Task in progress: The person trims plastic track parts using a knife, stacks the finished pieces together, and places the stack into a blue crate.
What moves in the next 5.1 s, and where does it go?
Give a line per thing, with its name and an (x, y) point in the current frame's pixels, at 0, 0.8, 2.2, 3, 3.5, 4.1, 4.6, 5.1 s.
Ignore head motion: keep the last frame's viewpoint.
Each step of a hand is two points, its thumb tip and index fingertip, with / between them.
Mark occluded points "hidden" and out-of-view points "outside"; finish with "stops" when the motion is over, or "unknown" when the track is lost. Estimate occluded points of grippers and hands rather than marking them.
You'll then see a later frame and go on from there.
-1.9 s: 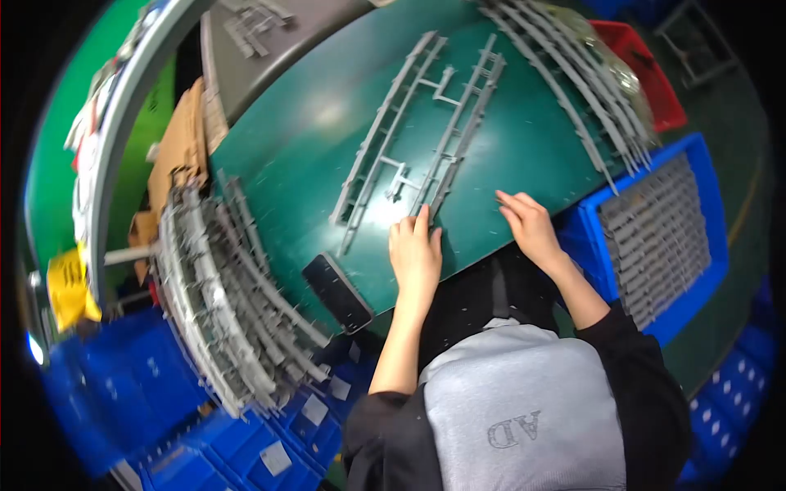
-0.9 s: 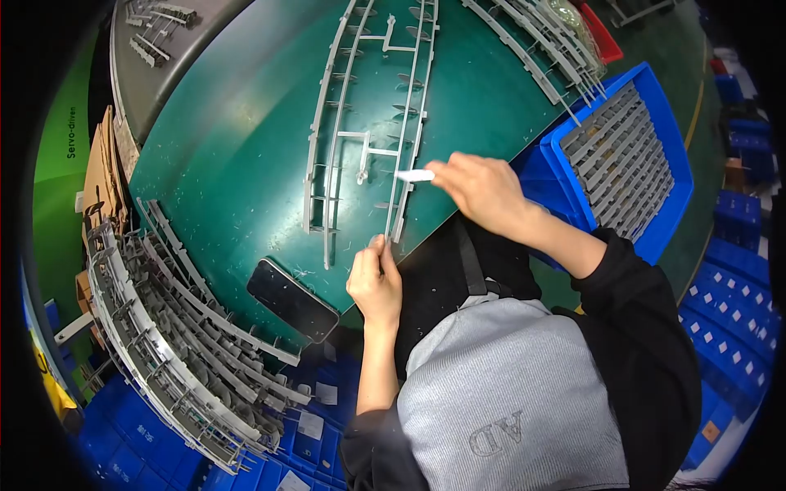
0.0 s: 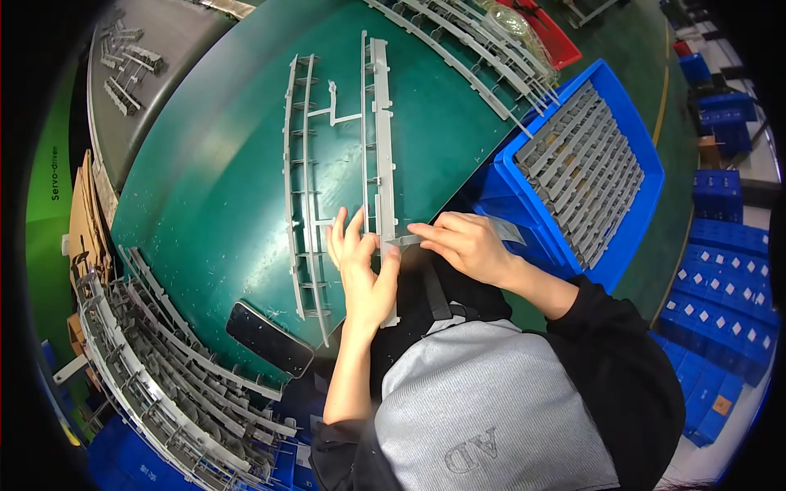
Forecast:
grey plastic track pair: (341, 178) (322, 193) (306, 196) (297, 206) (294, 206) (296, 148) (289, 164) (309, 198)
slim metal craft knife: (418, 238) (457, 190) (457, 53) (324, 113) (352, 91) (355, 273) (374, 273) (400, 235)
left hand: (396, 251)/(386, 250) (375, 229)/(363, 231) (260, 257)/(256, 252) (282, 279)/(285, 305) (278, 280)/(286, 297) (272, 261)/(295, 251) (279, 270)/(283, 248) (226, 160)/(227, 168)
right hand: (430, 242)/(418, 228) (464, 194)/(448, 198) (443, 63)/(436, 60) (317, 121)/(315, 120) (340, 100)/(336, 109) (359, 270)/(367, 270) (374, 272)/(386, 286) (405, 233)/(414, 251)

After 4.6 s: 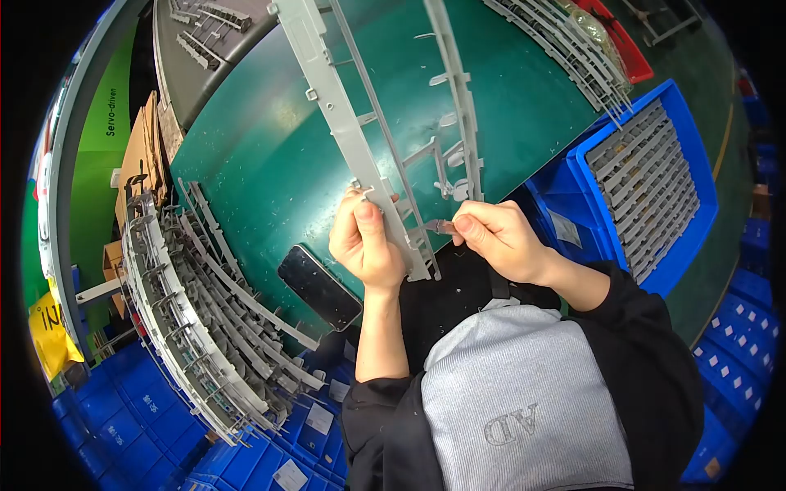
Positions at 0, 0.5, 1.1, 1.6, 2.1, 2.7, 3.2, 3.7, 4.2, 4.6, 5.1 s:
grey plastic track pair: (391, 110) (398, 150) (385, 114) (388, 129) (394, 136) (401, 138) (419, 142) (415, 150) (410, 147) stops
slim metal craft knife: (452, 228) (478, 200) (372, 58) (408, 85) (406, 24) (420, 20) outside (499, 136) (470, 125) (452, 85) (457, 85)
left hand: (364, 205)/(370, 187) (313, 106)/(311, 116) (308, 81)/(329, 78) (293, 98)/(319, 91) (293, 106)/(329, 93) (299, 105)/(339, 97) (319, 119)/(353, 97) (380, 173)/(358, 130) (385, 184)/(390, 153) (385, 189)/(392, 163) (379, 200)/(383, 172)
right hand: (454, 226)/(460, 244) (484, 199)/(488, 219) (392, 61)/(407, 81) (418, 115)/(392, 101) (426, 26)/(371, 10) (436, 28)/(386, 13) outside (484, 143)/(471, 140) (463, 132)/(459, 126) (443, 89)/(447, 107) (456, 89)/(462, 98)

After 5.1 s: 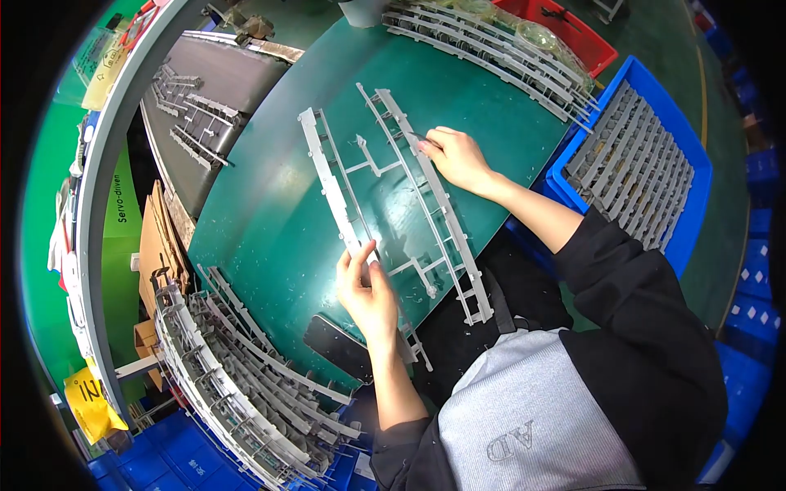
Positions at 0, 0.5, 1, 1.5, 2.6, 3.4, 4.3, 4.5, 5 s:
grey plastic track pair: (393, 215) (390, 221) (393, 220) (391, 244) (440, 200) (371, 255) (379, 250) (366, 222) (375, 193)
slim metal craft knife: (424, 142) (473, 126) (413, 214) (387, 285) (465, 234) (402, 210) (416, 211) (422, 212) (433, 199)
left hand: (374, 268)/(372, 244) (368, 266)/(366, 245) (400, 241)/(388, 224) (370, 250)/(379, 247) (426, 277)/(424, 264) (356, 245)/(340, 222) (367, 240)/(347, 220) (361, 239)/(346, 224) (355, 178)/(363, 175)
right hand: (423, 147)/(432, 153) (454, 129)/(450, 134) (416, 222)/(404, 214) (410, 284)/(395, 276) (477, 203)/(449, 197) (401, 244)/(386, 246) (404, 235)/(391, 233) (405, 223)/(393, 213) (417, 187)/(399, 196)

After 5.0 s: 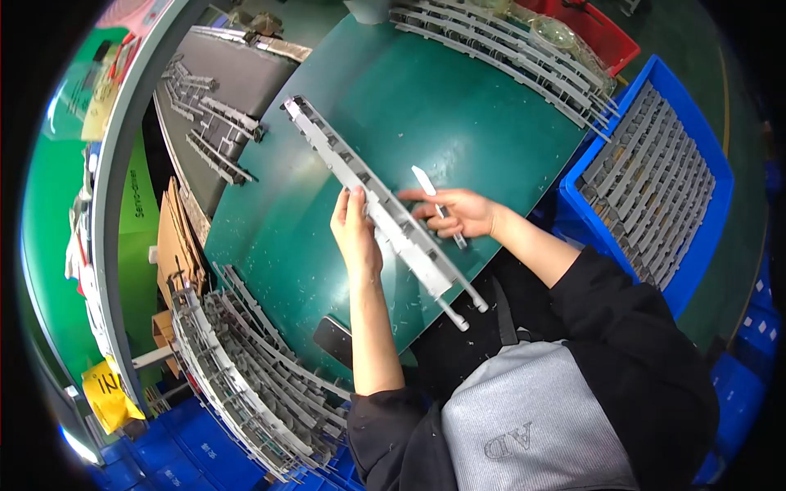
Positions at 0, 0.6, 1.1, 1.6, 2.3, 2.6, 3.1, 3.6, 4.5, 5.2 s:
grey plastic track pair: (378, 206) (500, 67) (486, 122) stops
grey plastic track pair: hidden hidden (222, 405) (214, 432) (270, 301) (387, 184) (397, 197) (395, 195) (406, 220) (385, 232)
slim metal craft knife: (440, 209) (437, 209) (434, 208) (434, 209) (434, 210) (488, 213) (446, 274) (443, 274) (466, 271) (513, 228)
left hand: (358, 192)/(366, 187) (499, 75)/(477, 77) (247, 445)/(231, 451) (209, 454)/(194, 446) (321, 364)/(293, 334) (439, 267)/(421, 238) (433, 304)/(429, 298) (422, 304)/(415, 300) (454, 285)/(441, 286) (438, 275)/(429, 281)

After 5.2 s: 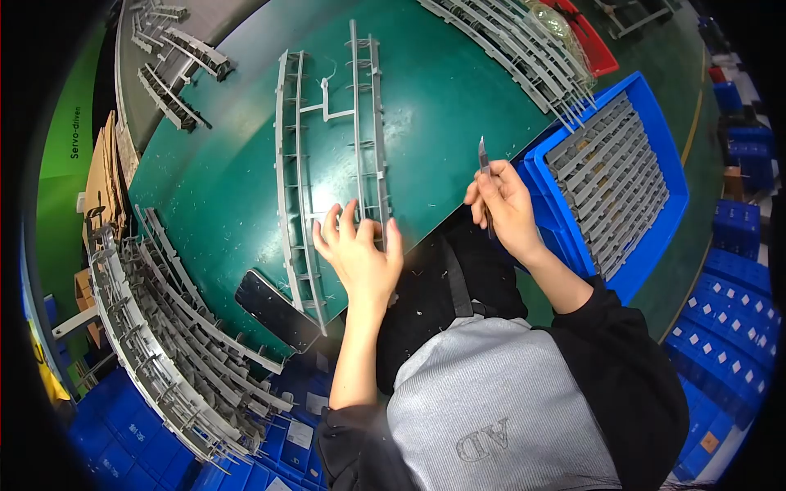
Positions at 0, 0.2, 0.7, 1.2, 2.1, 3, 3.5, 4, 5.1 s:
grey plastic track pair: (334, 172) (338, 172) (327, 153) (341, 171) (345, 147) (351, 167) (339, 148) (338, 147) (365, 160)
slim metal craft knife: (486, 182) (452, 189) (443, 217) (451, 196) (399, 328) (427, 209) (373, 99) hidden (460, 95)
left hand: (391, 226)/(380, 233) (386, 188)/(378, 198) (397, 204)/(392, 224) (331, 185)/(332, 188) (311, 233)/(335, 238) (282, 157)/(281, 171) (247, 78)/(279, 78) (232, 113)/(278, 111) (317, 169)/(310, 149)
right hand: (472, 188)/(462, 189) (458, 199)/(447, 215) (446, 217)/(444, 212) (457, 199)/(448, 211) (405, 310)/(417, 316) (429, 207)/(426, 232) (382, 93)/(400, 114) (349, 133)/(339, 126) (450, 107)/(442, 88)

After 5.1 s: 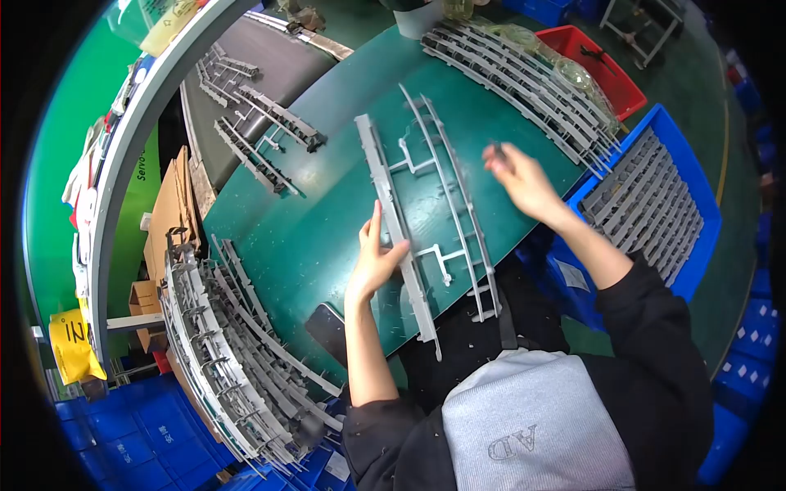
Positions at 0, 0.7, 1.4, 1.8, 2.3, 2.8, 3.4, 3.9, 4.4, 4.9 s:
grey plastic track pair: (427, 215) (420, 241) (442, 214) (445, 223) (424, 227) (420, 227) (406, 199) (515, 105) (512, 115) (512, 115)
grey plastic track pair: (267, 137) (267, 137) (267, 137) (267, 137) (267, 137) (267, 137) (267, 137) (267, 137) (299, 161) (374, 221)
slim metal craft knife: (501, 157) (435, 269) (601, 50) (492, 161) (452, 197) (455, 191) (471, 185) (469, 187) (468, 190) (461, 218)
left hand: (389, 220)/(383, 204) (407, 232)/(415, 225) (438, 258)/(440, 248) (429, 252)/(424, 227) (406, 217)/(398, 195) (404, 213)/(399, 190) (392, 174)/(396, 172) (530, 106)/(491, 110) (362, 195)/(353, 171) (417, 327)/(409, 312)
right hand: (493, 168)/(487, 152) (433, 280)/(412, 265) (592, 64)/(589, 44) (495, 162)/(477, 143) (443, 225)/(438, 226) (441, 220)/(438, 223) (468, 194)/(465, 179) (477, 201)/(477, 189) (475, 192)/(468, 174) (466, 228)/(457, 217)

